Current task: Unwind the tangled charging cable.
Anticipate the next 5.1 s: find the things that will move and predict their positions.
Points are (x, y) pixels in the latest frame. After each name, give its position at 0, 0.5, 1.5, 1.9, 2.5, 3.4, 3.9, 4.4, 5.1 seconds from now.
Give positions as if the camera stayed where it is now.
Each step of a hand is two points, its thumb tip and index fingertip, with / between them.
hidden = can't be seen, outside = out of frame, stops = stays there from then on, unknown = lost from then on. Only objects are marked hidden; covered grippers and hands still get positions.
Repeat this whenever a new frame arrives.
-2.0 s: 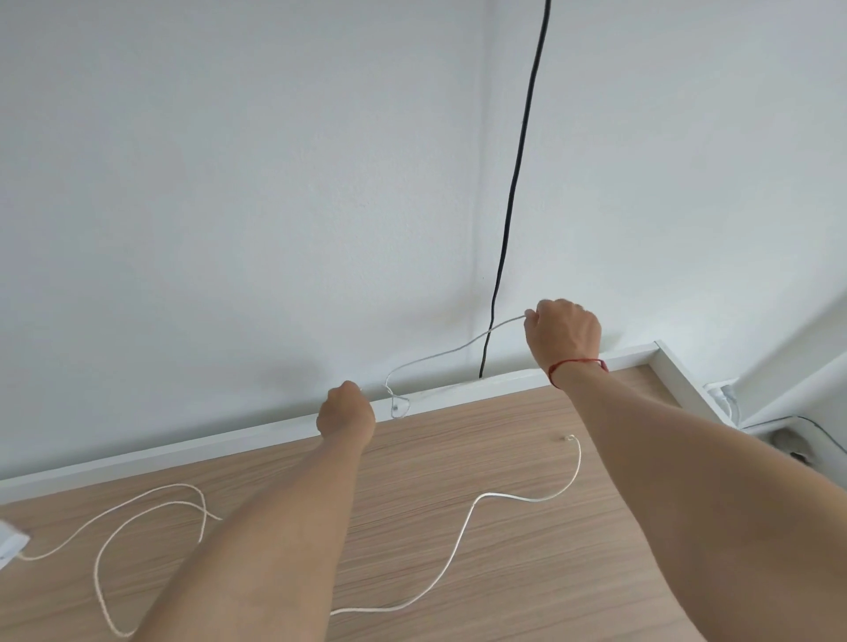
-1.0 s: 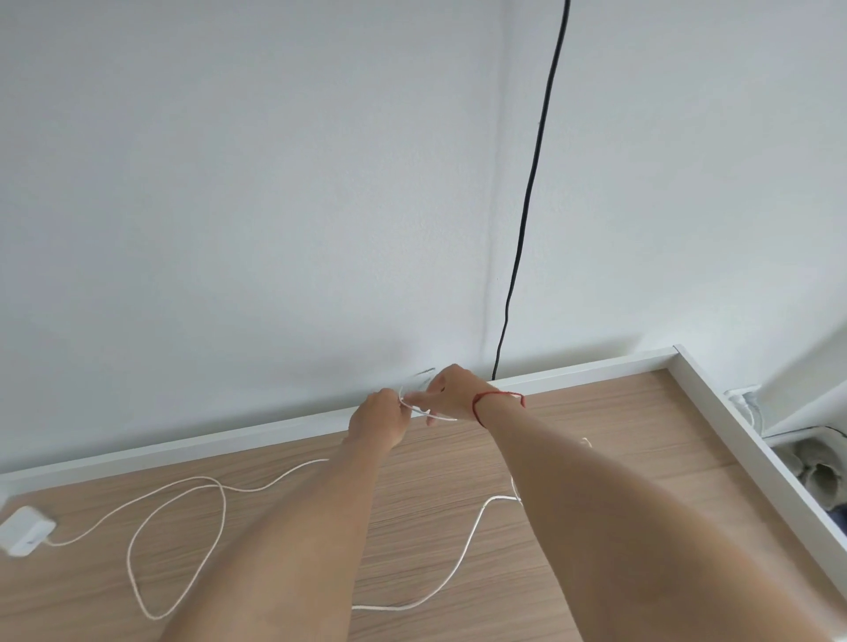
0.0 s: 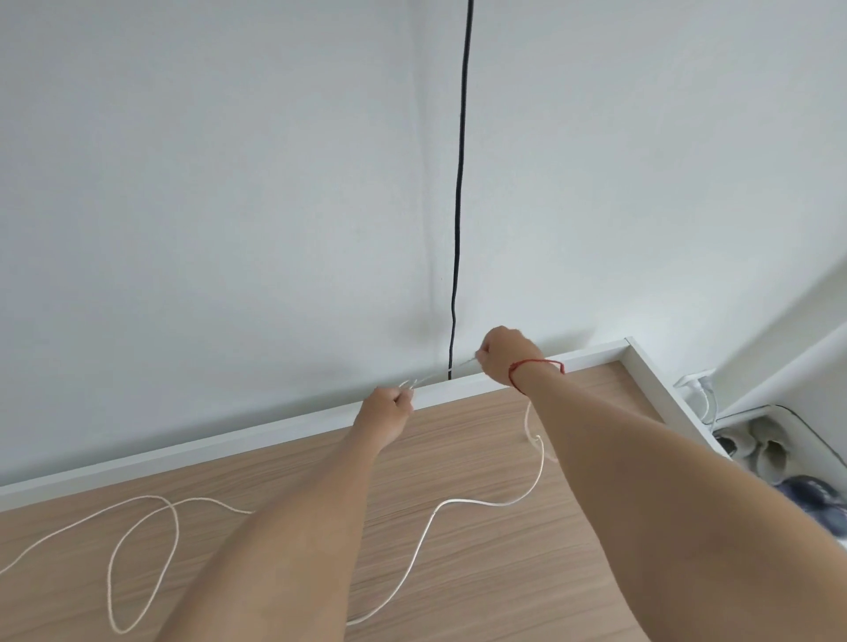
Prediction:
white charger with long thin cable: (408, 387) (344, 471) (408, 457) (393, 462) (362, 483) (313, 507) stops
white charger with shorter thick cable: (357, 621) (357, 621) (357, 621) (357, 621) (357, 621) (298, 604) (308, 618) outside outside
left hand: (405, 392)/(409, 416) (382, 425)/(377, 430) (468, 398)/(472, 404) (470, 398)/(471, 410) (467, 425)/(464, 417) (447, 552)/(438, 573) (474, 578)/(487, 575) (426, 543)/(418, 578) (64, 547)/(86, 550)
right hand: (483, 352)/(484, 360) (521, 349)/(519, 356) (569, 418)/(579, 424) (553, 456)/(579, 453) (554, 419)/(551, 423) (515, 567)/(497, 536) (608, 573)/(591, 554) (471, 503)/(471, 489) (157, 533)/(158, 522)

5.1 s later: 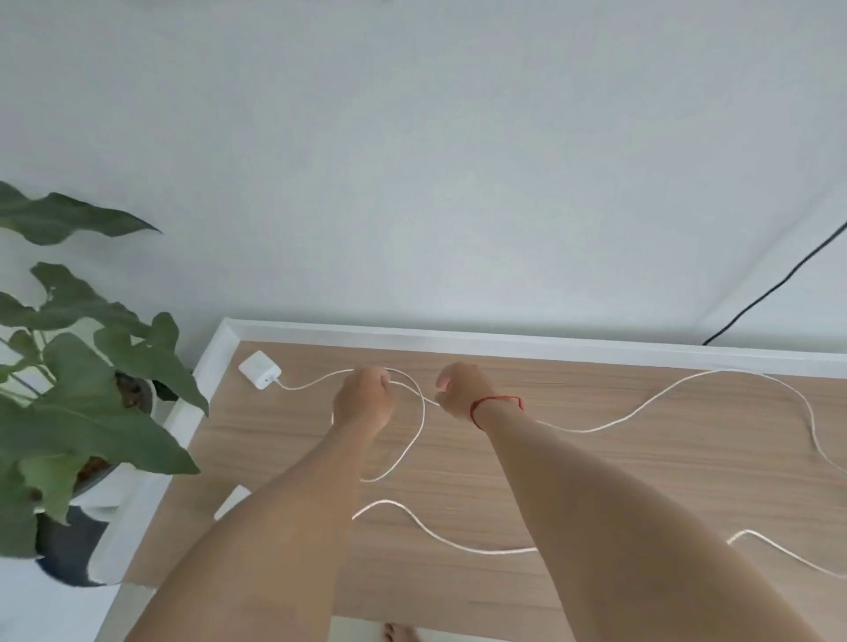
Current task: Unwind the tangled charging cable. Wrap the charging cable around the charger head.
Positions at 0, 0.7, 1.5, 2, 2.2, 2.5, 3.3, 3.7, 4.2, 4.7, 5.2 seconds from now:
white charger with long thin cable: (545, 425) (490, 411) (517, 406) (511, 412) stops
white charger with shorter thick cable: (483, 552) (483, 552) (483, 552) (483, 552) (483, 552) (287, 503) (394, 417) (448, 385) (497, 425) (498, 345) (471, 338)
left hand: (377, 381)/(386, 390) (300, 368)/(299, 373) (290, 382)/(291, 368) (283, 434)/(277, 415) (251, 501)/(263, 460) (262, 521)/(270, 489) (391, 465)/(377, 427) (462, 419)/(433, 399) (501, 469)/(495, 451) (495, 374)/(499, 356) (463, 356)/(462, 335)
right hand: (443, 395)/(436, 387) (412, 379)/(413, 381) (447, 373)/(447, 372) (395, 423)/(396, 411) (339, 477)/(343, 470) (315, 534)/(320, 536) (426, 399)/(427, 415) (508, 369)/(506, 385) (486, 352)/(488, 377) (510, 345)/(527, 387) (479, 373)/(486, 407)

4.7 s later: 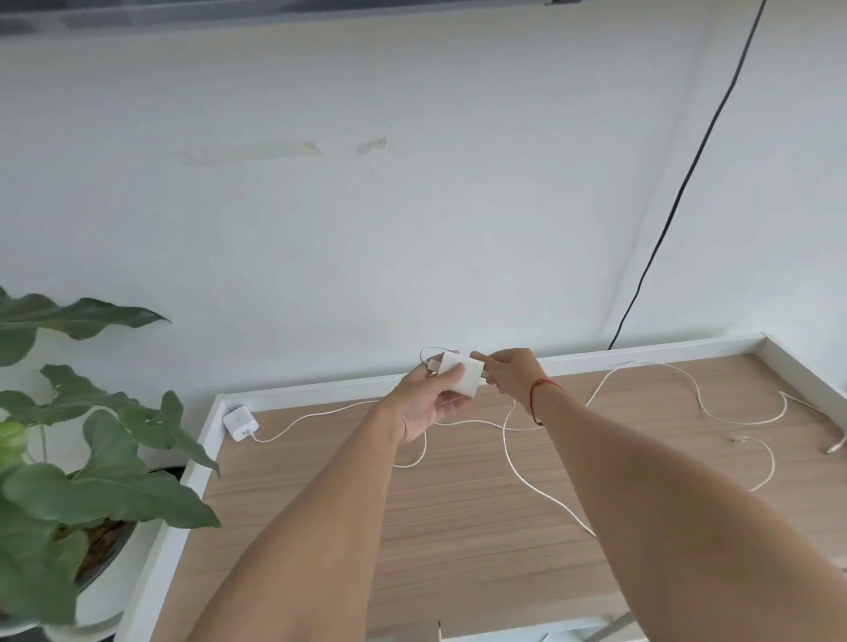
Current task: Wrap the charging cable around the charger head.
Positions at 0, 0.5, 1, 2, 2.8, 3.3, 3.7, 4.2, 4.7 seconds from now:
white charger with shorter thick cable: (461, 373) (436, 371) (438, 370) (445, 380) (439, 385) (443, 383) (466, 360) (486, 336) (481, 353)
left hand: (465, 370)/(465, 362) (441, 364)/(436, 353) (435, 354)/(438, 353) (444, 381)/(445, 368) (439, 376)/(442, 367) (439, 376)/(448, 371) (465, 349)/(469, 354) (480, 329)/(486, 334) (476, 350)/(484, 364)
right hand: (471, 355)/(488, 379) (453, 380)/(463, 400) (454, 383)/(454, 398) (470, 373)/(465, 393) (439, 409)/(453, 422) (434, 369)/(447, 383) (447, 331)/(459, 345) (484, 360)/(475, 365) (484, 376)/(481, 392)

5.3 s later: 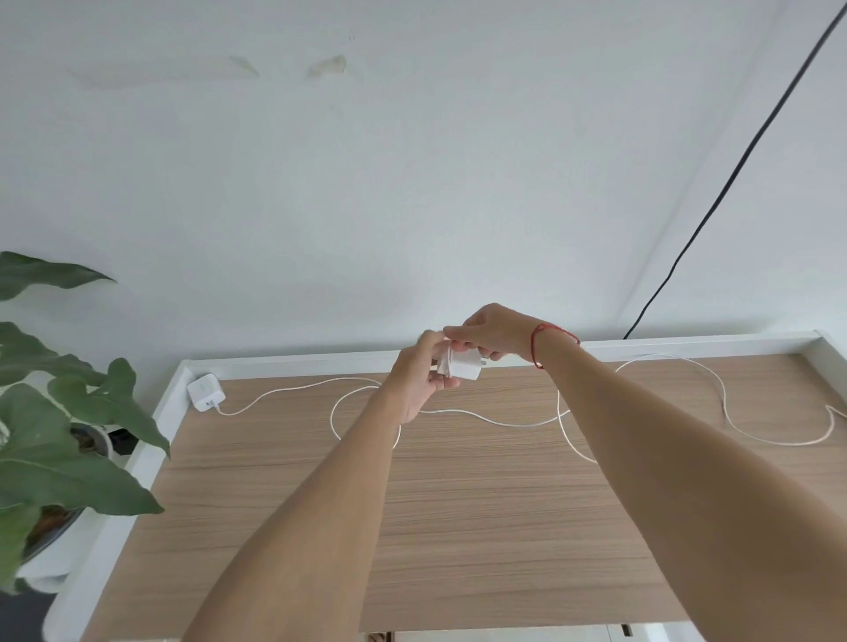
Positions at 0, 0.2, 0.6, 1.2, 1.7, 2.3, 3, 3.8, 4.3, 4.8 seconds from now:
white charger with shorter thick cable: (462, 363) (465, 352) (458, 343) (441, 344) (446, 347) (439, 326) (431, 352) (444, 329) (423, 349) (416, 364)
left hand: (448, 336)/(468, 346) (458, 333)/(468, 344) (444, 324)/(455, 334) (435, 326)/(442, 331) (434, 320)/(448, 337) (429, 307)/(436, 316) (421, 331)/(429, 343) (438, 312)/(443, 322) (420, 336)/(422, 346) (430, 364)/(425, 376)
right hand: (443, 332)/(459, 357) (439, 315)/(473, 336) (456, 308)/(460, 331) (440, 367)/(438, 384) (432, 303)/(445, 320) (442, 341)/(435, 342) (413, 302)/(426, 327) (454, 325)/(453, 329) (422, 370)/(421, 382) (424, 383)/(441, 374)

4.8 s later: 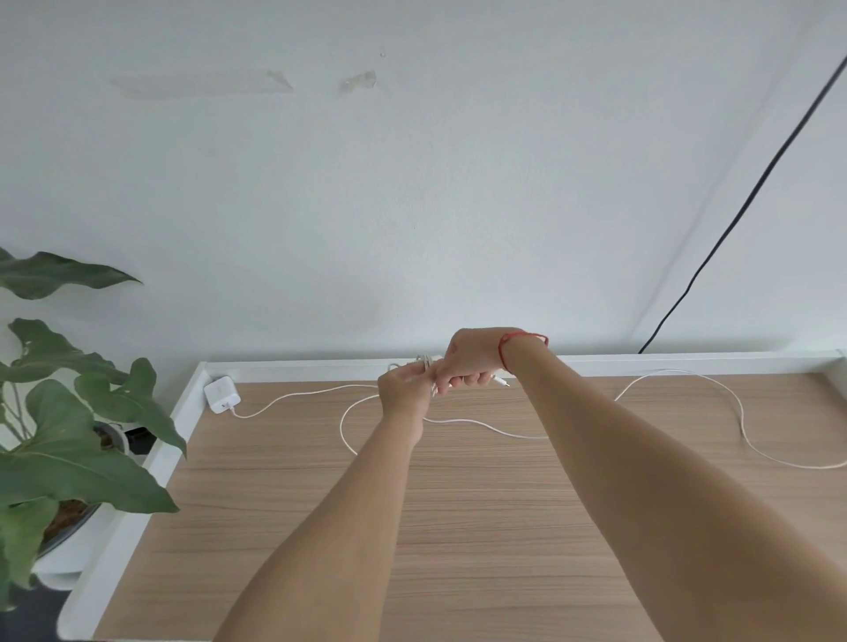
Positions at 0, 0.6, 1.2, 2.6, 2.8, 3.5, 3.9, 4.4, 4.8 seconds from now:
white charger with shorter thick cable: (433, 372) (437, 376) (425, 361) (438, 349) (437, 350) (421, 349) (418, 397) (436, 424) (458, 423)
left hand: (446, 372)/(441, 383) (430, 347)/(438, 363) (415, 341)/(422, 356) (426, 326)/(430, 330) (433, 323)/(433, 337) (409, 343)/(410, 343) (401, 387)/(399, 386) (459, 411)/(447, 416) (448, 403)/(446, 418)
right hand: (441, 391)/(458, 382) (422, 345)/(439, 354) (436, 344)/(429, 343) (448, 347)/(443, 347) (444, 346)/(438, 348) (438, 343)/(441, 365) (436, 408)/(427, 412) (458, 431)/(457, 439) (466, 430)/(468, 440)

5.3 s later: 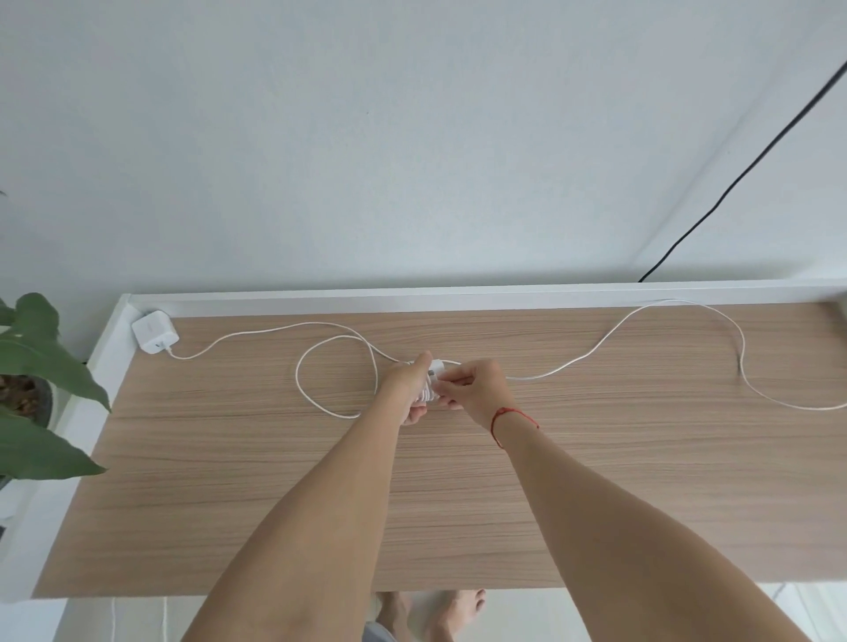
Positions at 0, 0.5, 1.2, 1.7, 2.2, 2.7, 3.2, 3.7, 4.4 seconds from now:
left hand: (426, 356)/(431, 381) (413, 349)/(416, 403) (426, 402)/(429, 386) (420, 382)/(431, 375) (418, 395)/(426, 381) (433, 416)/(428, 381) (445, 378)/(418, 389) (424, 362)/(420, 382) (403, 378)/(414, 371)
right hand: (435, 387)/(434, 387) (420, 393)/(417, 367) (428, 382)/(419, 380) (437, 386)/(440, 375) (433, 382)/(437, 373) (440, 392)/(436, 395) (437, 391)/(437, 394) (436, 380)/(449, 404) (434, 380)/(437, 378)

